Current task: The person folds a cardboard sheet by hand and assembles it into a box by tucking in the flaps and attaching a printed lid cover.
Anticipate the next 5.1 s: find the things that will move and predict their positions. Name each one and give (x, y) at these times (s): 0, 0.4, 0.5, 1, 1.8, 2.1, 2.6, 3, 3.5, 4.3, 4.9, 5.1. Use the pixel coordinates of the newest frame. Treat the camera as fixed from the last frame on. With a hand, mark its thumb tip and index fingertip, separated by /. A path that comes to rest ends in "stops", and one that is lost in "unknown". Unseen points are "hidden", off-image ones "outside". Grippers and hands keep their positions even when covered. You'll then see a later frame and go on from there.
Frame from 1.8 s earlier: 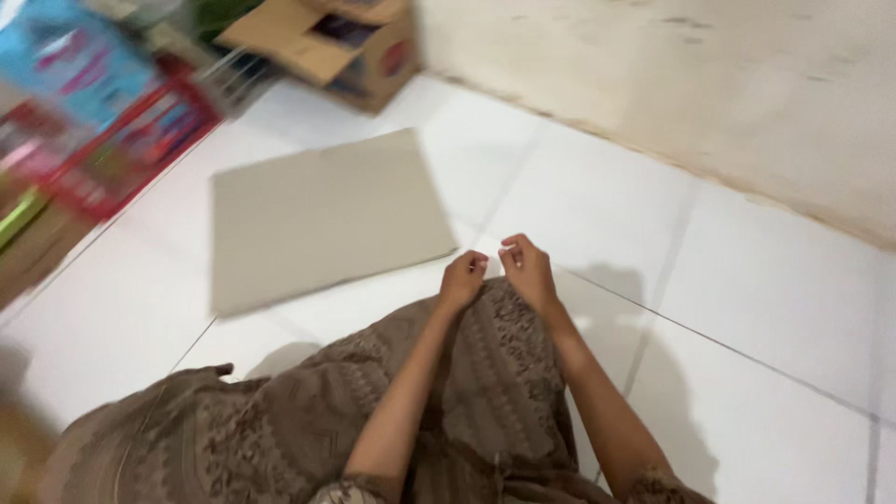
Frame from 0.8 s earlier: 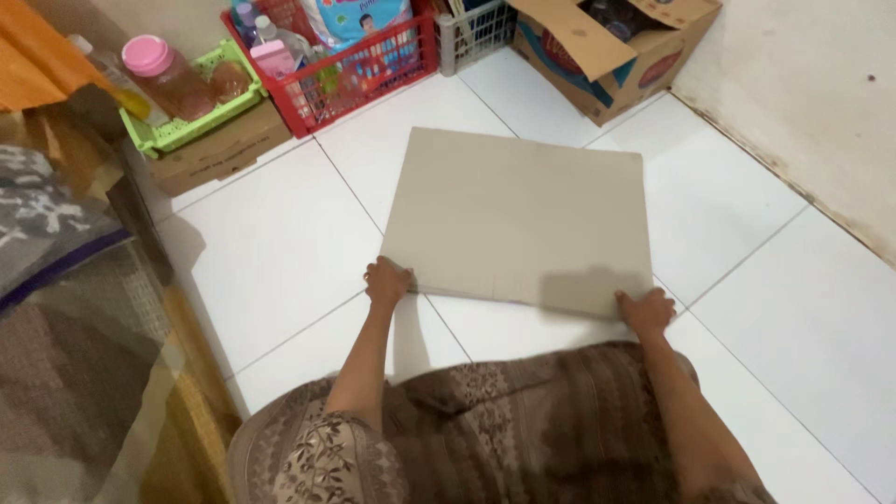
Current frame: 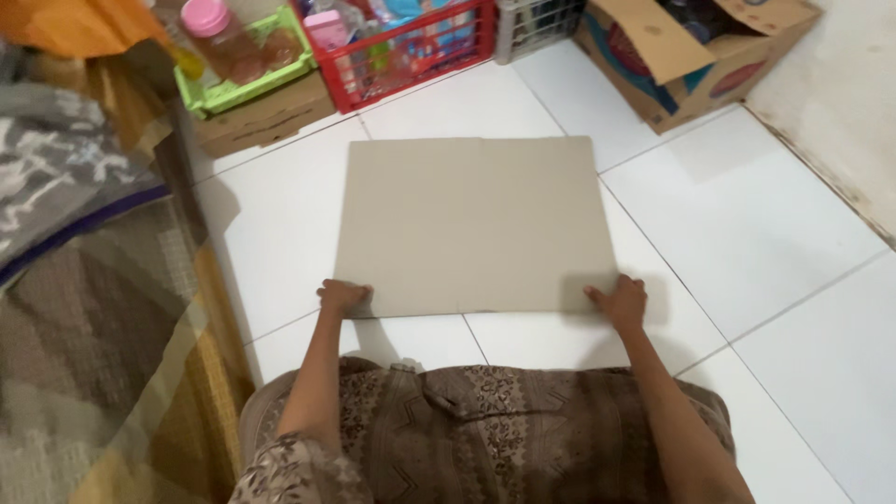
donut-print cardboard box blank: (473, 225) (407, 205) (411, 197) (392, 169) (372, 192) (391, 199) (411, 185) (432, 188) (435, 187) (438, 197) (433, 187) (432, 189)
Wells cardboard carton: (686, 53) (686, 53) (686, 53) (686, 53) (686, 53) (686, 53) (686, 53) (686, 53) (686, 53) (689, 33) (652, 54) (652, 54)
left hand: (379, 283)/(329, 282) (382, 313)/(305, 314) (385, 309)/(309, 310) (380, 288)/(309, 291) (365, 295)/(327, 283) (348, 305)/(298, 314) (354, 289)/(304, 301) (370, 290)/(316, 310) (370, 298)/(322, 317) (374, 304)/(323, 317) (330, 291)/(308, 298) (336, 302)/(302, 324)
right hand: (584, 285)/(619, 278) (647, 335)/(652, 297) unknown

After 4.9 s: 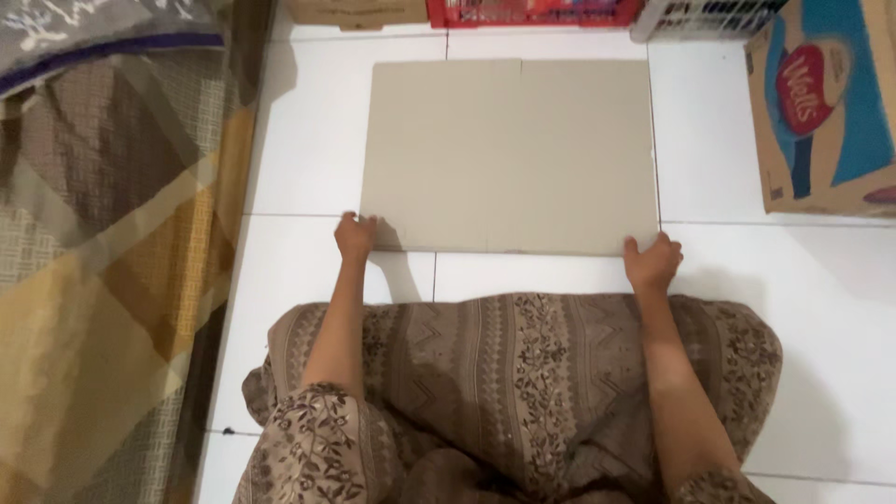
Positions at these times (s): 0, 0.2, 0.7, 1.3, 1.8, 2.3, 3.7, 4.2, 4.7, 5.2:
donut-print cardboard box blank: (511, 155) (510, 156) (488, 172) (472, 194) (497, 170) (503, 161) (508, 158) (511, 159) (508, 167) (505, 159)
plain grey cardboard sheet: hidden hidden hidden (584, 192) hidden hidden (513, 282) stops
left hand: (375, 215)/(354, 213) (377, 227)/(339, 234) (419, 227)/(403, 223) (407, 242)/(371, 220) (408, 195)/(385, 180) (416, 245)/(405, 241) (470, 265)/(482, 255) (476, 279)/(483, 264) (474, 272)/(477, 267) (488, 259)/(478, 256)
right hand: (629, 238)/(659, 235) (633, 236)/(661, 241) (544, 306)/(546, 322) (494, 315)/(494, 331) (579, 269)/(612, 262) (600, 254)/(618, 255) (665, 213)/(677, 208) (554, 290)/(549, 261) (559, 274)/(552, 265) (542, 258)/(554, 256)

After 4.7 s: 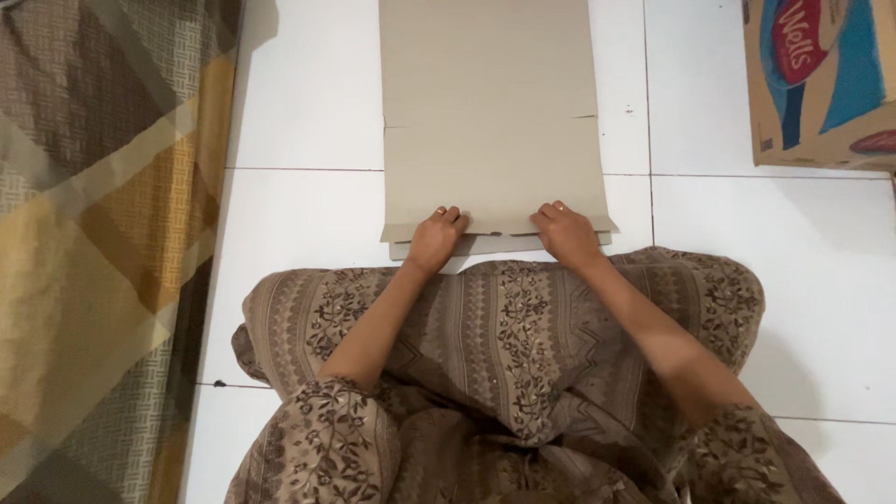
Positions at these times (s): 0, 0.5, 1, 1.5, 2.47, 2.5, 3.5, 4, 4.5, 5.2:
donut-print cardboard box blank: (490, 119) (486, 111) (491, 108) (486, 104) (491, 101) (491, 99) (491, 94) (491, 116) (500, 126) (519, 154)
left hand: (457, 230)/(460, 224) (471, 215)/(461, 213) (484, 206)/(469, 176) (490, 211)/(491, 189) (490, 202)/(482, 182) (490, 201)/(483, 178) (437, 195)/(430, 175) (482, 176)/(480, 178) (505, 194)/(511, 184) (525, 207)/(539, 176)
right hand: (542, 229)/(535, 220) (525, 214)/(537, 212) (510, 199)/(532, 191) (512, 201)/(525, 200) (507, 188)/(517, 175) (507, 187)/(516, 170) (571, 160)/(593, 140) (521, 192)/(524, 183) (616, 167)/(612, 158) (645, 159)/(625, 156)

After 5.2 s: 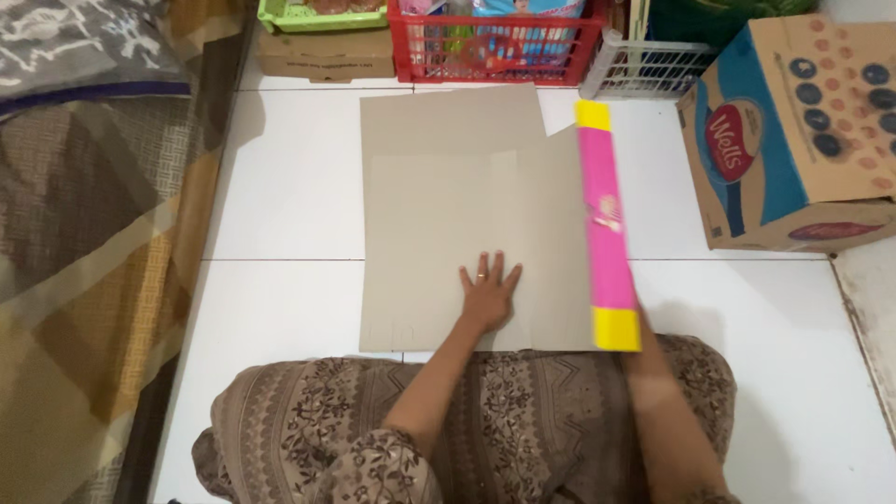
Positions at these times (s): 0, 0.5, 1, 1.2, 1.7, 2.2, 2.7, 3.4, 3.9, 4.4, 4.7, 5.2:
donut-print cardboard box blank: (497, 245) (473, 234) (462, 243) (461, 254) (463, 252) (464, 248) (479, 244) (460, 231) (455, 236) (456, 245) stops
left hand: (505, 295)/(517, 264) (522, 345)/(530, 319) (525, 312)/(520, 292) (530, 311)/(522, 280) (532, 310)/(521, 276) (512, 288)/(502, 265) (466, 262)/(436, 262) (432, 254)/(433, 257) (483, 284)/(481, 284) (539, 319)/(532, 283) (540, 316)/(532, 280) (452, 282)/(419, 255)
right hand: (614, 253)/(595, 248) (495, 237)/(509, 208) (485, 254)/(487, 226) (484, 263)/(494, 233) (492, 184)/(513, 160) (526, 256)/(532, 236) (520, 257)/(533, 250) (493, 247)/(524, 211) (491, 252)/(510, 224) (498, 225)/(505, 201) (494, 197)/(502, 172) (521, 283)/(525, 255)

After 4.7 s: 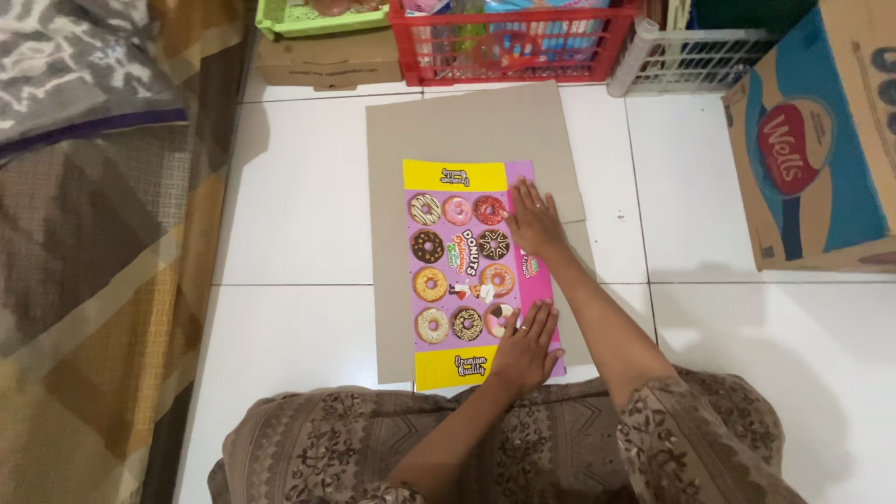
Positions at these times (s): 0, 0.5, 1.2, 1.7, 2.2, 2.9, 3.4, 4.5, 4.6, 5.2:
donut-print cardboard box blank: (469, 269) (472, 277) (470, 280) (491, 274) (489, 281) (485, 281) (458, 251) (463, 257) stops
left hand: (561, 354)/(553, 313) (465, 318)/(429, 292) (478, 296)/(477, 305) (532, 292)/(520, 264) (532, 297)/(514, 266) (506, 203)/(486, 174) (380, 186)/(363, 182) (366, 321)/(361, 333) (363, 314)/(363, 328) (446, 359)/(445, 356)
right hand: (509, 219)/(517, 190) (541, 316)/(544, 286) (504, 314)/(504, 292) (550, 316)/(531, 312) (595, 335)/(595, 331) (486, 370)/(502, 331) (542, 313)/(561, 283) (477, 380)/(484, 336) (467, 400)/(465, 350) (491, 362)/(488, 350)

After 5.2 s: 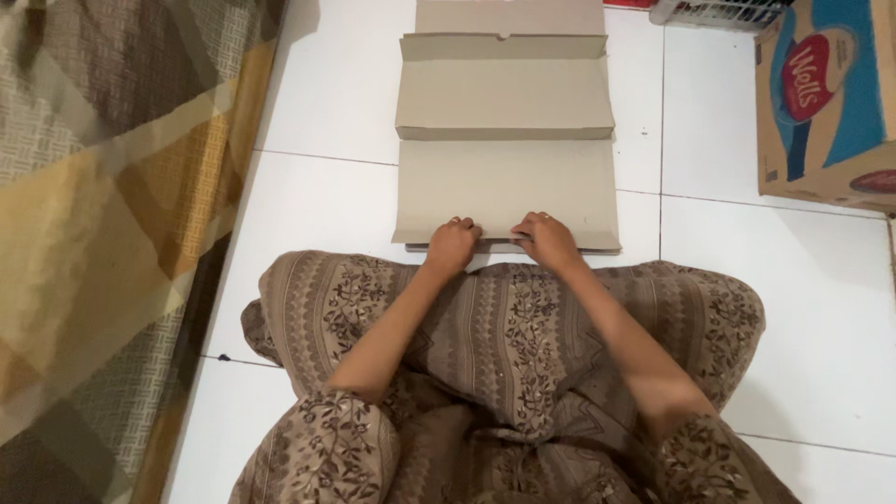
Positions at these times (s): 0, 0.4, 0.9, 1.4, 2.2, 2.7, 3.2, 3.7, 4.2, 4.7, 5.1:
donut-print cardboard box blank: (505, 143) (503, 147) (503, 145) (496, 146) (499, 155) (494, 143) (485, 159) (493, 152) (491, 140) (499, 139) (501, 128)
left hand: (475, 240)/(473, 238) (492, 223)/(475, 216) (488, 234)/(481, 218) (453, 238)/(459, 226) (488, 237)/(485, 204) (464, 211)/(450, 183) (305, 332)/(286, 326) (288, 380)/(274, 376) (451, 248)/(442, 223) (501, 247)/(487, 209) (453, 219)/(462, 213)
right hand: (517, 243)/(514, 233) (496, 231)/(529, 226) (501, 224)/(517, 223) (515, 242)/(521, 236) (497, 219)/(505, 194) (540, 203)/(557, 181) (521, 221)/(534, 204) (518, 223)/(536, 201) (517, 217)/(528, 194) (507, 226)/(519, 198) (618, 216)/(623, 222)

